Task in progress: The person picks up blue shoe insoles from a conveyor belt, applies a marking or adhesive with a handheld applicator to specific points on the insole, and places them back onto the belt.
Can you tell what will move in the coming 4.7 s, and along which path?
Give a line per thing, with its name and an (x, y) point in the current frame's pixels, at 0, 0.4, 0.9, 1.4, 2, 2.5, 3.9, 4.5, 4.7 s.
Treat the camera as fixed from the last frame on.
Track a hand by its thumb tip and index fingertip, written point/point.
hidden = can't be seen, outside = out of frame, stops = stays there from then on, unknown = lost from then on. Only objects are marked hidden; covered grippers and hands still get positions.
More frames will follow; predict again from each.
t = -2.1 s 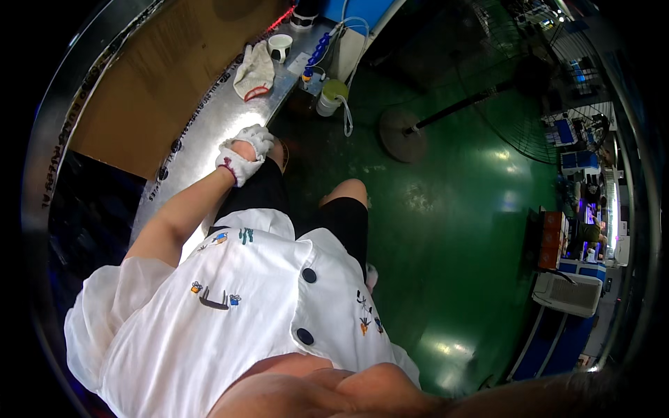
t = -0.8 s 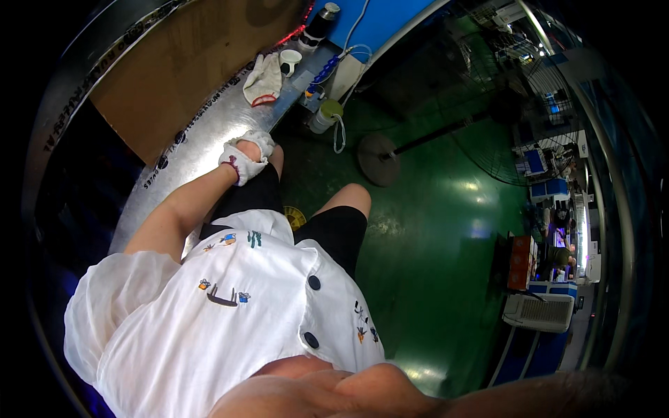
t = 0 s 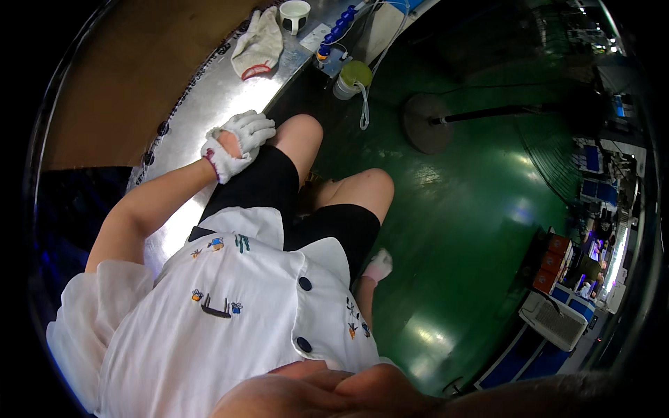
round green container lid: (356, 75) (356, 75) (356, 75) (356, 75) (356, 75) (356, 75) (356, 75) (345, 69) (344, 68)
white glove rag with red cuff: (257, 46) (257, 46) (257, 46) (257, 46) (257, 46) (257, 46) (206, 62) stops
left hand: (257, 142)/(271, 134) (256, 156)/(271, 145) (263, 144)/(274, 132) (191, 150)/(188, 137) (211, 152)/(211, 145) (216, 136)/(213, 121) (220, 103)/(218, 86) (292, 132)/(293, 118) (364, 116)/(360, 112)
right hand: (383, 250)/(380, 248) (383, 178)/(383, 173) (337, 180)/(339, 177) (335, 157)/(333, 158) (313, 191)/(310, 191) (305, 164)/(302, 164) (297, 27)/(302, 31) (343, 65)/(360, 55) (334, 80)/(357, 57)

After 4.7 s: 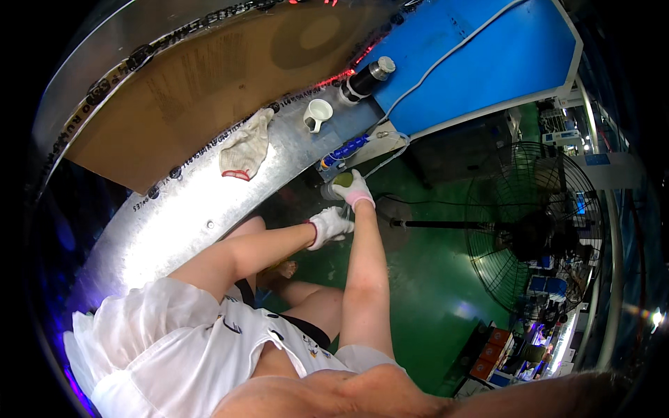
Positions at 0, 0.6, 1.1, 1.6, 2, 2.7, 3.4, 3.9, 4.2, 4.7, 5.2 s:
black brush applicator with hose: hidden hidden (345, 196) (309, 204) (244, 170) (241, 169) (241, 170) (274, 160) (279, 158) (302, 150) (291, 135)
round green container lid: (344, 181) (361, 177) (370, 183) (367, 183) (348, 179) (364, 181) (345, 189) stops
white glove rag with red cuff: (246, 146) (246, 146) (246, 146) (246, 146) (246, 146) (246, 146) (246, 146) (246, 146) (245, 150) (278, 142) (278, 142)
left hand: (352, 228)/(349, 223) (352, 196)/(351, 201) (357, 205)/(361, 218) (310, 221)/(314, 220) (247, 193)/(255, 198) (242, 189)/(252, 193) (253, 184)/(260, 190) (298, 177)/(304, 182) (243, 189)/(241, 167) (240, 192)/(238, 175) unknown
right hand: (333, 188)/(354, 169) (353, 175)/(361, 172) (368, 175)/(378, 172) (357, 175)/(374, 173) (338, 180)/(359, 170) (354, 173)/(363, 179) (339, 224)/(334, 231) (268, 187)/(268, 184) (286, 157)/(289, 154) (320, 168)/(317, 157) (312, 149)/(305, 140)

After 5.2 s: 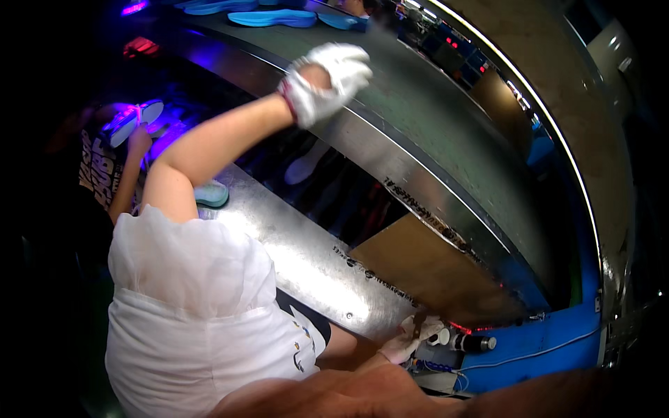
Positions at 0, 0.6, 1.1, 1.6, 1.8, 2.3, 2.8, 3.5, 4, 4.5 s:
black brush applicator with hose: (417, 326) (413, 334) (409, 341) (417, 360) (401, 349) (376, 309) (368, 311) (404, 343) (404, 340) (407, 351)
blue shoe insole: (272, 18) (270, 20) (353, 57) (396, 303) (371, 303) (359, 304) (360, 304) (376, 304) (392, 331) (402, 330)
left hand: (351, 78)/(358, 68) (248, 30)/(249, 23) (342, 68)/(355, 56) (336, 331)/(348, 321) (330, 323)/(338, 316) (319, 320)/(323, 315) (320, 321)/(323, 316) (375, 277)/(385, 307) (386, 302)/(397, 328) (392, 299)/(405, 329)
right hand: (417, 344)/(419, 336) (415, 334)/(415, 324) (410, 353)/(412, 346) (416, 370)/(419, 367) (402, 355)/(404, 353) (371, 305)/(376, 305) (367, 309)/(372, 309) (406, 346)/(409, 344) (399, 336)/(407, 337) (403, 340)/(415, 341)

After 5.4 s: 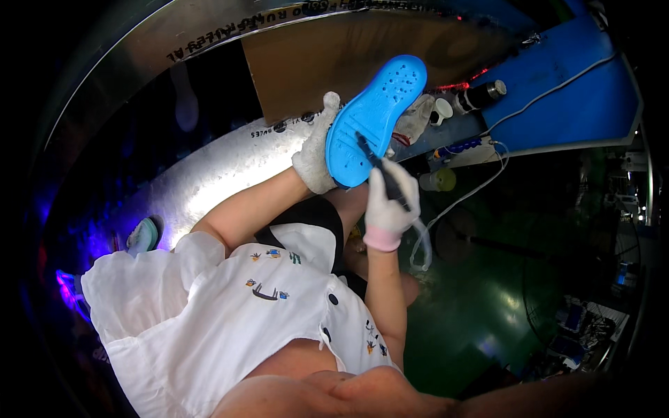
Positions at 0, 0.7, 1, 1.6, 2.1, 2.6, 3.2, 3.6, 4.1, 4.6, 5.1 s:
black brush applicator with hose: (383, 172) (344, 182) (374, 180) (393, 187) (408, 177) (427, 178) (444, 165) (425, 161) (403, 156) (395, 145) (379, 136)
blue shoe insole: (371, 120) (388, 135) (396, 141) (398, 124) (398, 104) (390, 100) outside stops
left hand: (329, 94)/(381, 112) (370, 87)/(385, 120) (399, 92)/(402, 120) (407, 72)/(406, 104) (393, 44)/(401, 99) (385, 57)/(392, 77) (124, 41)/outside (247, 120)/(277, 91) (256, 134)/(268, 105) outside unknown
right hand: (364, 176)/(374, 167) (349, 188)/(350, 172) (362, 180)/(365, 165) (389, 189)/(390, 175) (402, 178)/(405, 167) (403, 173)/(410, 161) (435, 175)/(445, 159) (406, 168)/(417, 153) (401, 162)/(411, 149) (391, 149)/(399, 136) (369, 137)/(377, 128)

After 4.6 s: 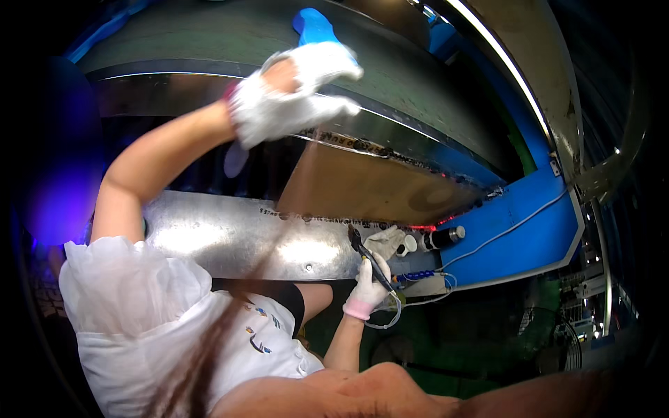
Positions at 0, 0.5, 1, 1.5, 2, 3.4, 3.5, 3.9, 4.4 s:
black brush applicator with hose: (370, 259) (360, 250) (344, 235) (353, 247) (385, 292) (350, 271) (350, 261) (321, 267) (318, 274)
blue shoe insole: hidden hidden outside outside (365, 171) (341, 244) (345, 250) (349, 239) (351, 234)
left hand: (355, 115)/(360, 82) (274, 1)/(261, 1) (200, 13)/outside outside (302, 248)/(309, 239) (327, 222)/(349, 237) (328, 226)/(352, 240) (327, 219)/(359, 235) (332, 206)/(364, 231)
right hand: (367, 261)/(375, 254) (352, 249)/(360, 244) (335, 230)/(344, 227) (348, 243)/(352, 237) (379, 286)/(385, 284) (340, 266)/(349, 262) (345, 258)/(354, 255) (325, 266)/(333, 260) (321, 271)/(331, 266)

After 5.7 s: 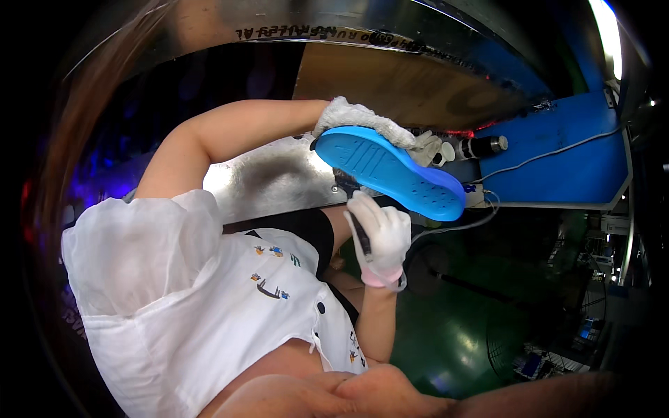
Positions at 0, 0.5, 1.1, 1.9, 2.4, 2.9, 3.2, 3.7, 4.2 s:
black brush applicator with hose: (355, 214) (375, 219) (400, 227) (430, 223) (399, 201) (395, 197) (399, 199) (419, 210) (408, 199)
blue shoe insole: (389, 170) (391, 164) (403, 150) outside outside outside outside hidden hidden
blue shoe insole: hidden hidden hidden hidden hidden hidden hidden (328, 99) (331, 160)
left hand: (351, 173)/(407, 140) (373, 147)/(406, 138) (377, 155)/(414, 112) unknown
right hand: (357, 213)/(361, 203) (375, 221)/(378, 210) (391, 223)/(401, 214) (425, 234)/(439, 220) (390, 204)/(400, 191) (392, 203)/(400, 191) (399, 203)/(402, 191) (420, 212)/(423, 208) (416, 205)/(414, 202)

